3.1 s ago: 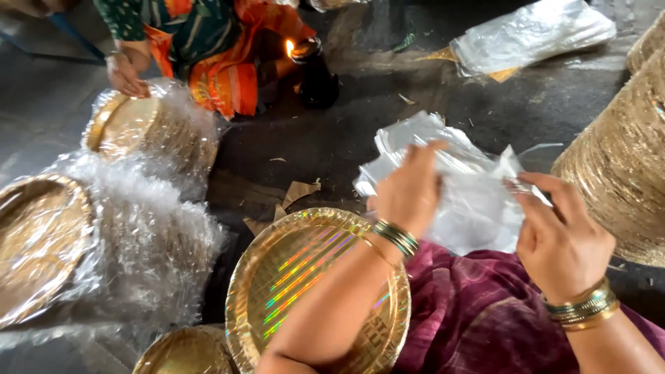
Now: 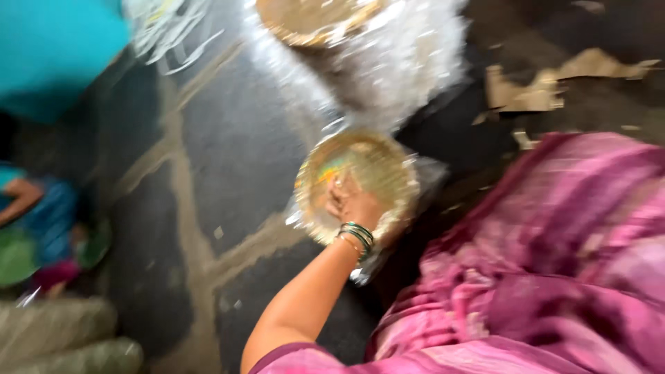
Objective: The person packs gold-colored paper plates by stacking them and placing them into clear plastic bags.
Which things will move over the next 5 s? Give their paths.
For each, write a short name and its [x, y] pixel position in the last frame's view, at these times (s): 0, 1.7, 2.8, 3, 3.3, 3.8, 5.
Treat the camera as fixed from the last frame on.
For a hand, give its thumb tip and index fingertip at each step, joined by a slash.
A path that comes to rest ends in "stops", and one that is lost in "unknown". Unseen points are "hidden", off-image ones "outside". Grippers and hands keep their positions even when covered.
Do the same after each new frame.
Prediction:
stack of gold paper plates: [356, 189] hidden [487, 234] stops
clear plastic bag: [364, 197] hidden [495, 236] stops
left hand: [369, 198]/[349, 178] outside outside outside outside outside outside

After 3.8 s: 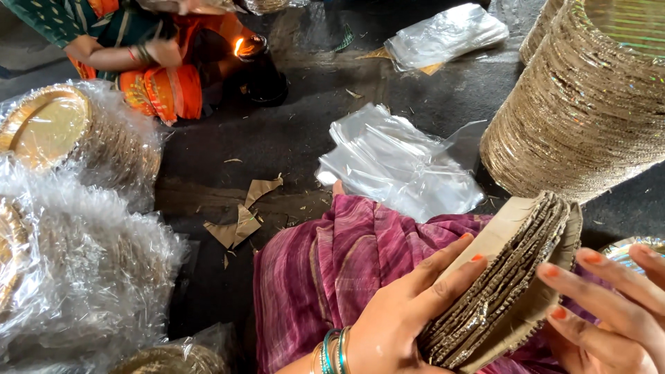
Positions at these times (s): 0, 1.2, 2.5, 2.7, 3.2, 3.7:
stack of gold paper plates: [501, 283] [505, 288] [509, 289] [510, 289] [518, 290] [513, 288]
left hand: outside/[465, 270] [465, 368]/[470, 272] [456, 349]/[475, 282] stops
right hand: [538, 313]/[565, 315] [554, 329]/[552, 306] [553, 344]/[553, 303] [553, 329]/[554, 310] [566, 328]/[547, 289] [551, 326]/[544, 296]

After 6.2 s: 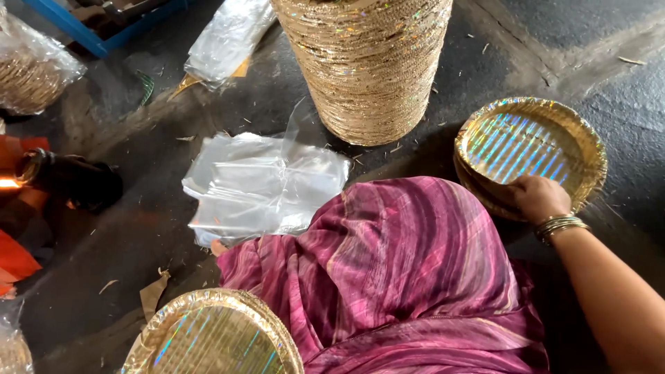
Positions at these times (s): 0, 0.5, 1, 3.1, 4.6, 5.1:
stack of gold paper plates: hidden hidden [207, 365] [263, 343] [253, 341] [246, 325]
gold paper plate: [530, 151] [528, 153] [501, 163] outside [241, 342] hidden
right hand: [513, 189]/[512, 187] [517, 185]/[518, 185] [525, 217]/[513, 206] [416, 319]/[403, 333] unknown

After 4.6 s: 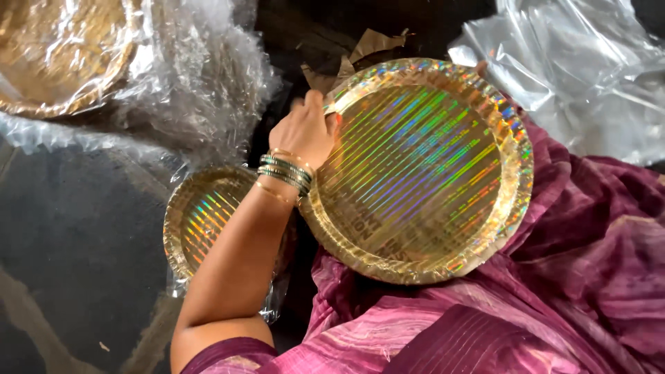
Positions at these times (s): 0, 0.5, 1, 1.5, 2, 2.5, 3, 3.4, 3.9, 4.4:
stack of gold paper plates: [416, 177] [423, 161] outside [636, 292] [627, 282] [632, 276] [626, 272] [628, 274] [624, 277] [626, 280]
left hand: [335, 117]/[317, 105] [328, 152]/[331, 134] [556, 319]/outside [607, 358]/outside [571, 353]/outside [586, 351]/outside [571, 349]/outside [567, 352]/outside [553, 353]/[660, 297] [561, 363]/outside

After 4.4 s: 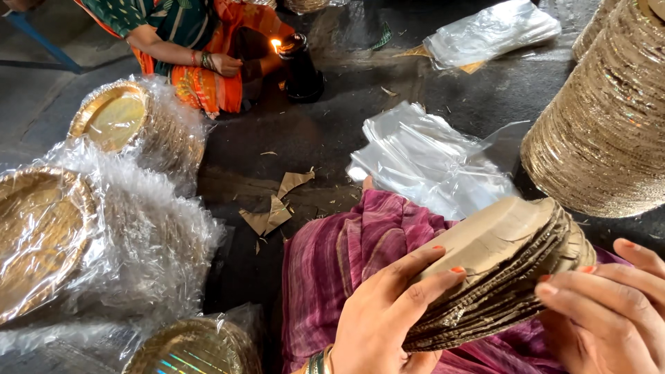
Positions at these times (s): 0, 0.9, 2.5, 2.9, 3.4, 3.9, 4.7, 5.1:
stack of gold paper plates: [494, 274] [492, 277] [334, 274] [323, 251] stops
clear plastic bag: hidden hidden hidden [436, 172] [449, 159] [452, 172] [452, 175] [442, 170]
left hand: [437, 342]/[453, 274] [434, 350]/[449, 282] [261, 230]/[241, 205] [412, 127]/[414, 126] [403, 148]/[405, 140] [432, 179]/[436, 162] [446, 173]/[435, 175] [404, 143]/[406, 148]
right hand: [542, 291]/[551, 289] [535, 305]/[539, 293] [458, 202]/[463, 179] [434, 228]/[427, 205] [474, 183]/[491, 193] [452, 201]/[452, 199] [465, 170]/[463, 169] [435, 207]/[437, 208]

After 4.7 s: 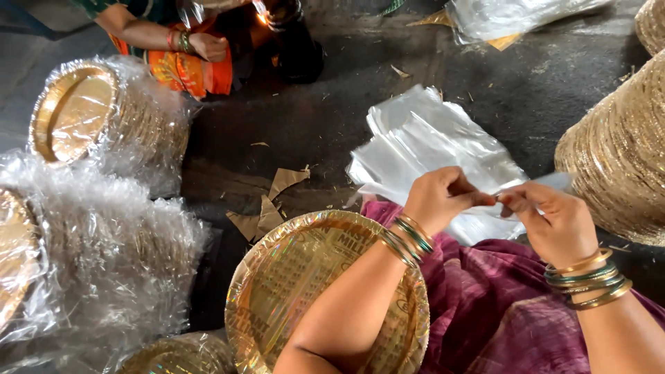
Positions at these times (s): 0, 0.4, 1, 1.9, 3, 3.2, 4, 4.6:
clear plastic bag: [488, 203] [476, 192] [502, 182] [488, 200] [486, 188] [501, 182] [563, 166] [302, 138]
left hand: [481, 199]/[466, 198] [430, 153]/[432, 159] [481, 182]/[485, 179] [492, 202]/[479, 199] [476, 201]/[485, 191] [473, 184]/[464, 177] [409, 124]/[426, 102] [222, 209]/[226, 180]
right hand: [508, 199]/[504, 196] [463, 235]/[465, 237] [505, 185]/[522, 183] [517, 194]/[533, 179] [533, 206]/[508, 172] [544, 203]/[519, 163] outside [401, 182]/[365, 164]

